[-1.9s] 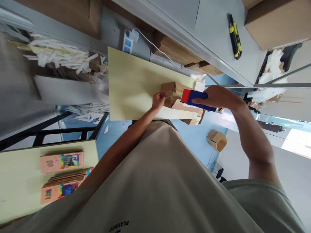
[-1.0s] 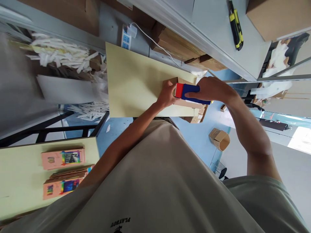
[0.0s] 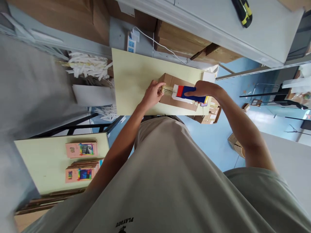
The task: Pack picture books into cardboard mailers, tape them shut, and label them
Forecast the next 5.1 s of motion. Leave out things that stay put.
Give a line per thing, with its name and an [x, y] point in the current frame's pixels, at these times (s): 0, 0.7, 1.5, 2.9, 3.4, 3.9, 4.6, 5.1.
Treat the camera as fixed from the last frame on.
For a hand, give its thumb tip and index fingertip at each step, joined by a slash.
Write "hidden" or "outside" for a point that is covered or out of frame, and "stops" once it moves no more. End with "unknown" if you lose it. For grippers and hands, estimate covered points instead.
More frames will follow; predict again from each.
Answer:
brown cardboard mailer box: [177, 93] [174, 93] [170, 92] [186, 94] [186, 94] [183, 94] [185, 87] [185, 86]
blue and orange tape dispenser: [190, 94] [191, 95] [212, 102] [268, 13] [269, 23] stops
left hand: [162, 94]/[165, 85] [162, 83]/[157, 84] [159, 86]/[157, 85] [253, 52]/[268, 36] [169, 86]/[160, 81] [165, 92]/[162, 98] [164, 101]/[163, 98] [202, 81]/[202, 73]
right hand: [182, 96]/[195, 97] [183, 97]/[186, 92] [206, 104]/[210, 104] [267, 17]/[258, 19] [215, 79]/[212, 78] [194, 97]/[191, 96] [194, 100]/[193, 101] [213, 87]/[211, 85]

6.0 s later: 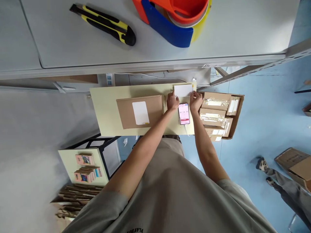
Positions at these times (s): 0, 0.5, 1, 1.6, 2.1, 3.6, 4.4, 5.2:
white adhesive label: [183, 91] [183, 89] [172, 91] [169, 90] [161, 86] [40, 151] [46, 142] [8, 142]
left hand: [176, 97]/[176, 92] [177, 87]/[178, 87] [170, 81]/[167, 88] [163, 82]/[164, 86] [158, 81]/[159, 86] [75, 142]/[82, 141] [80, 134]/[80, 133] [78, 116]/[79, 118]
right hand: [193, 93]/[192, 92] [190, 89]/[187, 91] [174, 86]/[174, 93] [176, 85]/[175, 92] [176, 84]/[175, 92] [76, 134]/[93, 130] [67, 138]/[74, 139] [48, 140]/[72, 139]

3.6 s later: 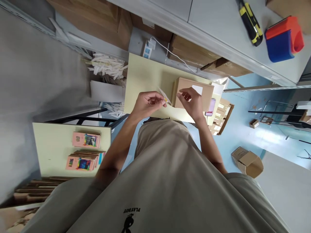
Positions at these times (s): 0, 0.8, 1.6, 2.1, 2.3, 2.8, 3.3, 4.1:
white adhesive label: [165, 96] [149, 95] [141, 82] [165, 95] [178, 98] [201, 99] [199, 101] [202, 101]
label backing paper: hidden hidden [127, 79] [65, 70] hidden hidden hidden hidden
left hand: [166, 101]/[165, 103] [139, 98]/[139, 97] [134, 78]/[129, 81] [110, 55]/[107, 55] [163, 79]/[155, 79] [198, 100]/[186, 101] [194, 99]/[186, 101] [198, 94]/[194, 90]
right hand: [175, 93]/[178, 96] [153, 95]/[157, 99] [152, 91]/[157, 98] [173, 95]/[174, 101] [183, 99]/[182, 104] [192, 108]/[191, 109] [210, 106]/[207, 107] [210, 104]/[208, 106]

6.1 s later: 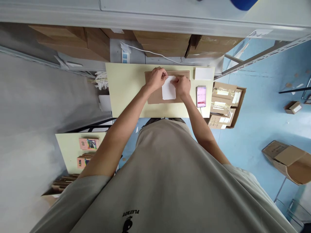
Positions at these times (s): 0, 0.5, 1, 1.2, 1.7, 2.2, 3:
brown cardboard mailer box: [168, 87] [168, 87] [168, 87] [168, 87] [169, 85] [169, 92] [172, 135]
left hand: [167, 76]/[168, 78] [166, 77]/[168, 77] [166, 83]/[169, 76] [169, 98]/[167, 86] [173, 103]/[165, 88] [156, 106]/[148, 97] [156, 136]/[155, 131]
right hand: [172, 81]/[172, 84] [171, 79]/[171, 82] [169, 88]/[170, 90] [170, 80]/[170, 76] [178, 101]/[175, 94] [187, 105]/[189, 95] [194, 141]/[193, 131]

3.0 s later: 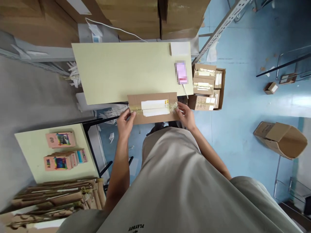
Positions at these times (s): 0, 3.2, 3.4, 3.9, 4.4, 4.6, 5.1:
brown cardboard mailer box: [153, 108] [227, 75] stops
left hand: [135, 112]/[135, 110] [218, 97]/[220, 96] [212, 97]/[212, 98] [135, 131]/[139, 127] [55, 187]/[62, 180] [39, 190]/[46, 183] [62, 170]/[61, 171]
right hand: [176, 108]/[175, 102] [223, 83]/[218, 87] [218, 81]/[211, 86] [147, 102]/[147, 99] [42, 160]/[59, 150] [33, 165]/[45, 159] [58, 153]/[61, 152]

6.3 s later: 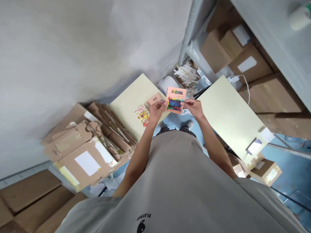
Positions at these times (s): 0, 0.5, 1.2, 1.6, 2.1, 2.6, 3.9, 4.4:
pink picture book with dark blue cover picture: [175, 100] [245, 112] [263, 110] [267, 115] [265, 108] [269, 114] [270, 116] [274, 114]
left hand: [167, 102]/[165, 102] [241, 111]/[231, 110] [263, 116]/[255, 114] [264, 114]/[251, 111] [261, 114]/[255, 113] [267, 112]/[253, 109] [269, 112]/[258, 112] [275, 112]/[259, 109]
right hand: [180, 102]/[182, 104] [254, 117]/[245, 119] [269, 114]/[256, 113] [278, 118]/[262, 116] [272, 115]/[257, 111] [285, 120]/[266, 120] [274, 120]/[270, 120] [282, 121]/[274, 117]

